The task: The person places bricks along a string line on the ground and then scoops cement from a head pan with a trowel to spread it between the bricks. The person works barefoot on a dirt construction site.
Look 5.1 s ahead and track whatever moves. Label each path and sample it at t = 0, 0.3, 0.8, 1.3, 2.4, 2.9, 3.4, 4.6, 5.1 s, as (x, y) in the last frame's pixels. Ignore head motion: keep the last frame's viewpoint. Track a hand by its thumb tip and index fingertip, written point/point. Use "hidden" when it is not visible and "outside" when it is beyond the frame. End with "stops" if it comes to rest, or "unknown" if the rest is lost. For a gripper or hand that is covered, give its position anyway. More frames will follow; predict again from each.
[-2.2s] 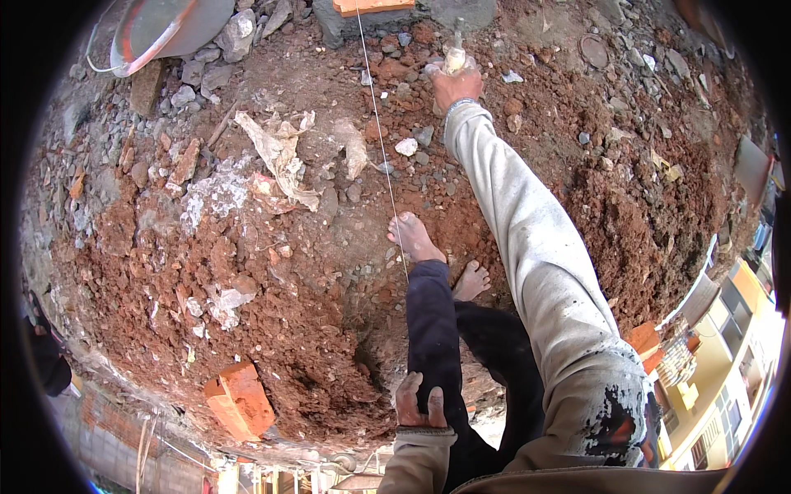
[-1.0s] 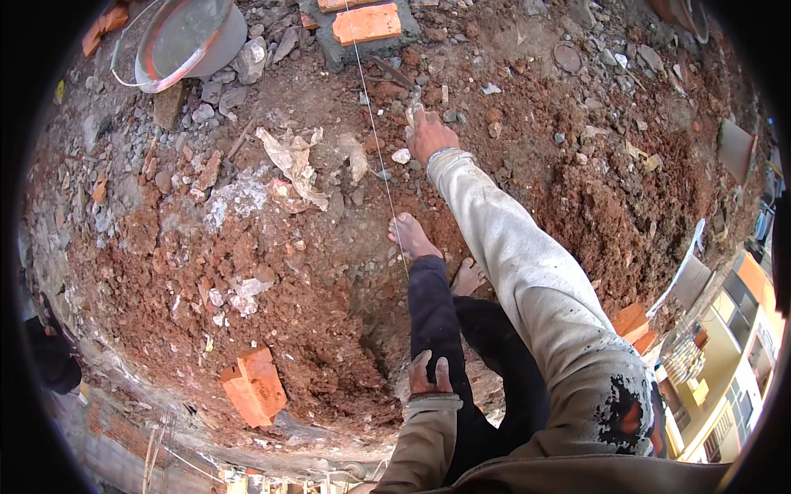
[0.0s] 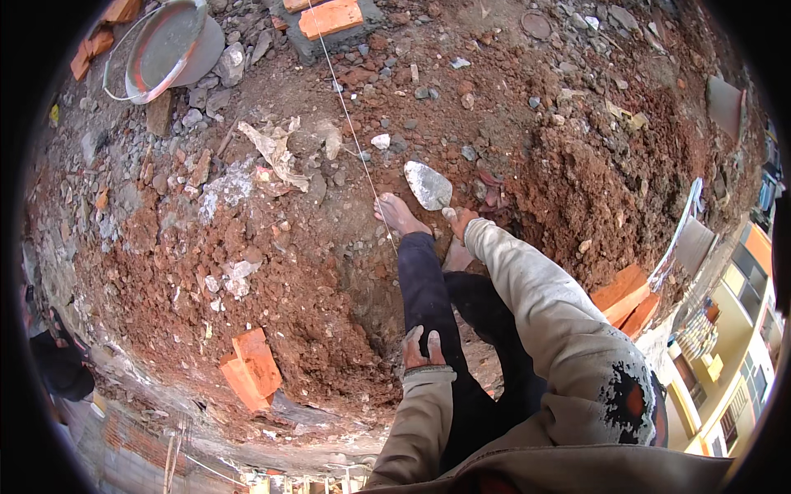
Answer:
steel trowel with pale handle: (433, 191) (477, 196) (503, 227) (524, 204) (452, 168) (438, 216) (518, 265) (551, 341) (492, 277)
left hand: (434, 333)/(421, 326) (431, 338)/(417, 332) (439, 382)/(421, 372) (450, 381)/(432, 374) (454, 377)/(438, 370) (453, 378)/(437, 371) (447, 382)/(433, 373) (446, 389)/(432, 384) (449, 392)/(434, 385)
right hand: (447, 213)/(458, 208) (483, 248)/(498, 235) (493, 269)/(507, 258) (491, 239)/(507, 231) (441, 213)/(455, 198) (426, 258)/(442, 239) (481, 287)/(497, 283) (526, 360)/(527, 360) (475, 301)/(487, 296)

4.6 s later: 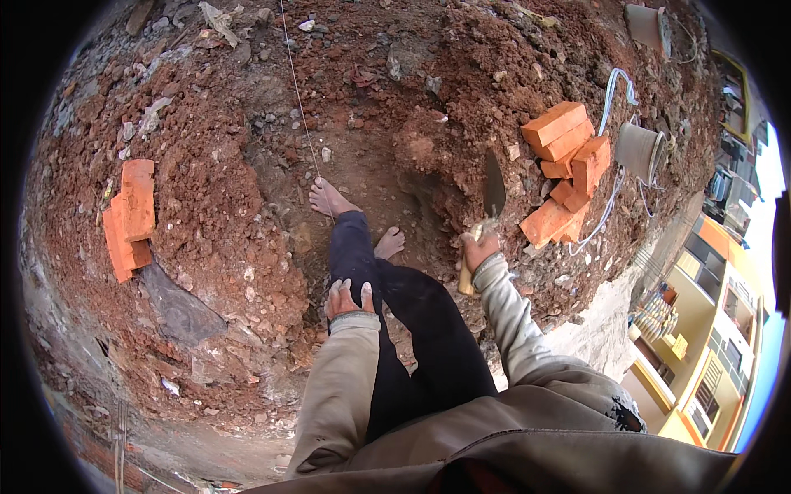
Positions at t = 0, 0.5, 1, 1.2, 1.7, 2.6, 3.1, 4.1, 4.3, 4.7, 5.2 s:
steel trowel with pale handle: (492, 200) (415, 162) (396, 143) (397, 130) (387, 165) (470, 147) (515, 182) (518, 69) (524, 64) (567, 71) (561, 44)
left hand: (364, 287)/(347, 281) (368, 288)/(349, 281) (358, 285)/(343, 278) (361, 285)/(344, 278) (365, 285)/(347, 277) (337, 290)/(320, 281) (296, 300)/(288, 295) (240, 258)/(247, 262) (221, 251)/(230, 252) (216, 189)/(228, 198) (205, 136)/(207, 147)
right hand: (464, 230)/(467, 234) (398, 189)/(412, 189) (376, 170)/(389, 168) (372, 158)/(386, 153) (369, 193)/(383, 190) (466, 209)/(483, 201) (521, 244)/(531, 241) (540, 147)/(546, 139) (540, 149)/(548, 143) (582, 133)/(584, 133) (589, 133)/(588, 129)

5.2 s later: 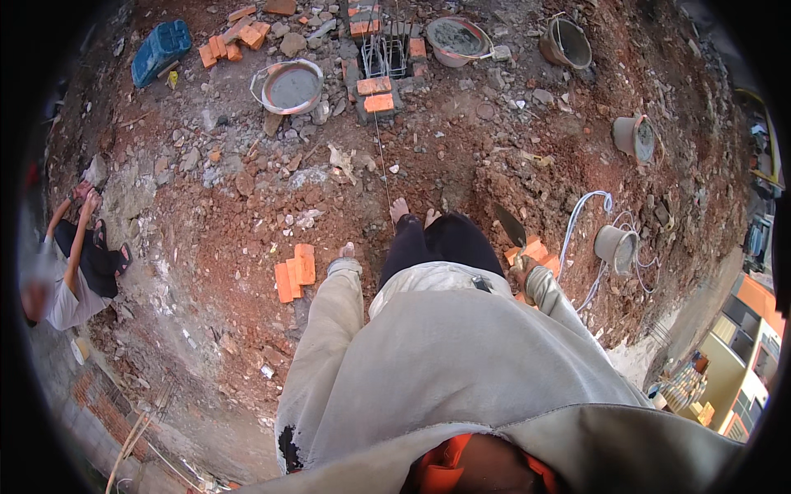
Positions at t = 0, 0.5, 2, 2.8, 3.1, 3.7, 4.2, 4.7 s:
steel trowel with pale handle: (512, 230) (538, 243) (531, 176) (565, 49) (531, 27) outside (503, 31) (515, 24)
worn orange bucket with grey interior: (566, 44) (566, 44) (566, 44) (566, 44) (573, 48) outside (463, 33) (477, 18)
left hand: (355, 244)/(352, 248) (395, 254)/(393, 259) (352, 147)/(352, 152) (411, 134)/(407, 143) (438, 136)/(435, 145) outside (438, 43)/(433, 44) (464, 18)/(448, 15)
right hand: (513, 273)/(519, 269) (533, 285)/(540, 283) (532, 203)/(539, 207) (559, 69)/(568, 72) (552, 49)/(554, 48) (555, 13)/(557, 9) (493, 55)/(494, 55) (502, 54)/(504, 52)

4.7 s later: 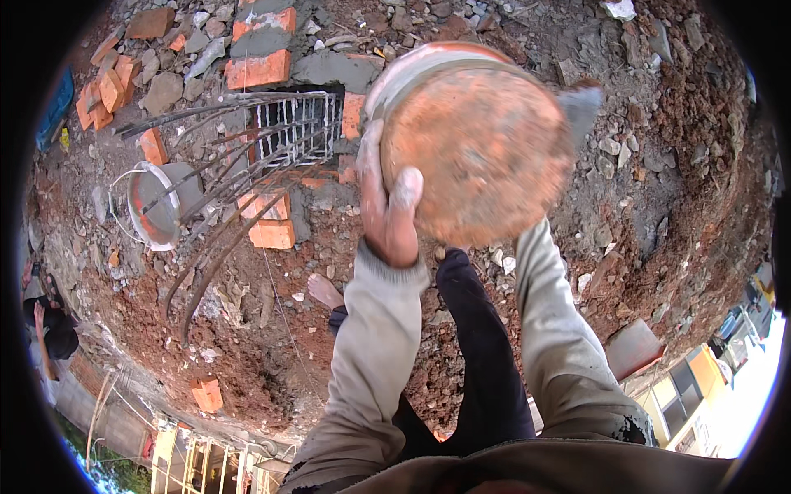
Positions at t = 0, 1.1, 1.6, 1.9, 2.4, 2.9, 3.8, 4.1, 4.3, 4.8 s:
steel trowel with pale handle: (578, 111) (560, 133) (708, 291) (705, 263) (703, 262) (709, 269) (514, 406) (441, 431) (408, 390) (374, 282)
worn orange bucket with grey interior: (470, 146) (448, 145) (691, 320) (722, 314) (690, 284) (687, 284) (689, 298) stops
orange mortar pan with yellow handle: (431, 137) (431, 137) (431, 137) (431, 137) (431, 137) (425, 137) (403, 300) (377, 310) (374, 313) (365, 279)
left hand: (409, 174)/(370, 123) (370, 175)/(359, 147) (330, 328)/(313, 308) (311, 320)/(292, 302) (432, 248)/(416, 219) (482, 218)/(464, 197) (445, 316)/(427, 295) (391, 341)/(382, 323) (381, 347)/(372, 328) (317, 250)/(311, 240)
right hand: (513, 176)/(522, 164) (509, 169)/(516, 160) (676, 341)/(693, 336) (694, 302)/(703, 298) (686, 299)/(698, 289) (700, 308)/(710, 295) (482, 437)/(490, 434) (419, 458)/(423, 452) (395, 424)/(411, 413) (385, 322)/(392, 306)

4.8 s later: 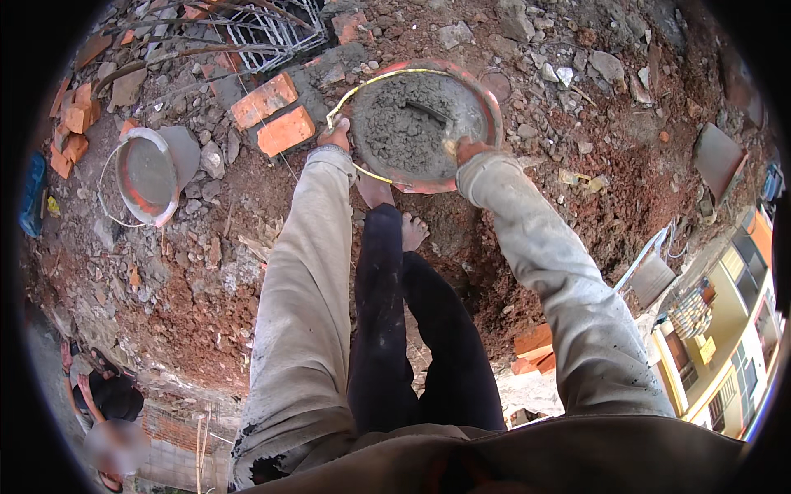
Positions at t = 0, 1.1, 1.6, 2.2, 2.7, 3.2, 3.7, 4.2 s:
steel trowel with pale handle: (435, 120) (458, 145) (485, 118) (439, 142) (437, 149) (445, 154) (449, 163) (556, 253)
orange mortar pan with yellow handle: (423, 126) (457, 111) (437, 121) (424, 130) (432, 125) (423, 129) (409, 124) (409, 124)
left hand: (352, 115)/(342, 116) (385, 122)/(377, 112) (366, 136)/(359, 123) (358, 147)/(350, 142) (364, 145)/(358, 145) (349, 152)/(339, 152) (329, 188)/(316, 180) (413, 233)/(400, 219)
right hand: (467, 167)/(467, 145) (484, 194)/(486, 182) (500, 150)/(501, 137) (447, 198)/(456, 187) (460, 207)/(465, 187) (472, 233)/(477, 202) (442, 215)/(456, 202) (558, 302)/(566, 290)

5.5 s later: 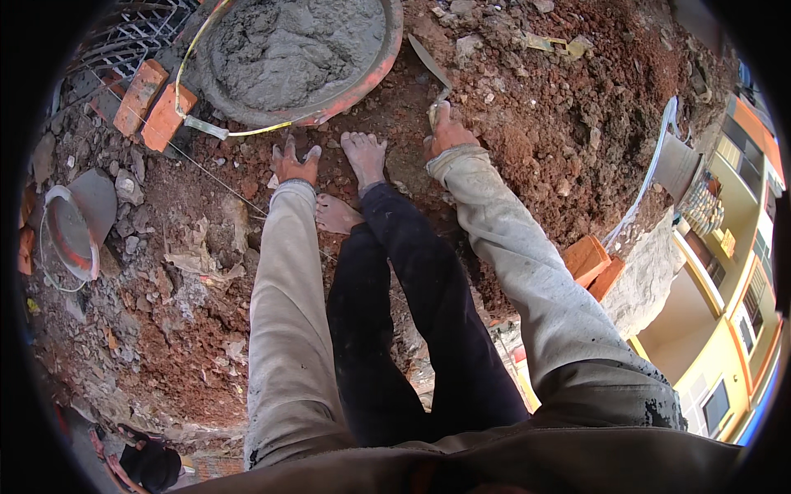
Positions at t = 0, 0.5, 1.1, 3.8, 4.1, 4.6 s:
steel trowel with pale handle: (434, 72) (534, 104) (426, 106) (290, 161) (281, 159) (252, 157)
left hand: (316, 149)/(284, 138) (339, 166)/(320, 160) (291, 160)/(274, 163) (210, 168)/(203, 168) (242, 167)/(229, 176) (199, 184)/(198, 176)
right hand: (433, 145)/(448, 115) (543, 155)/(553, 134) (446, 161)/(453, 132) (297, 229)/(303, 195) (316, 213)/(311, 182) (283, 163)/(292, 144)

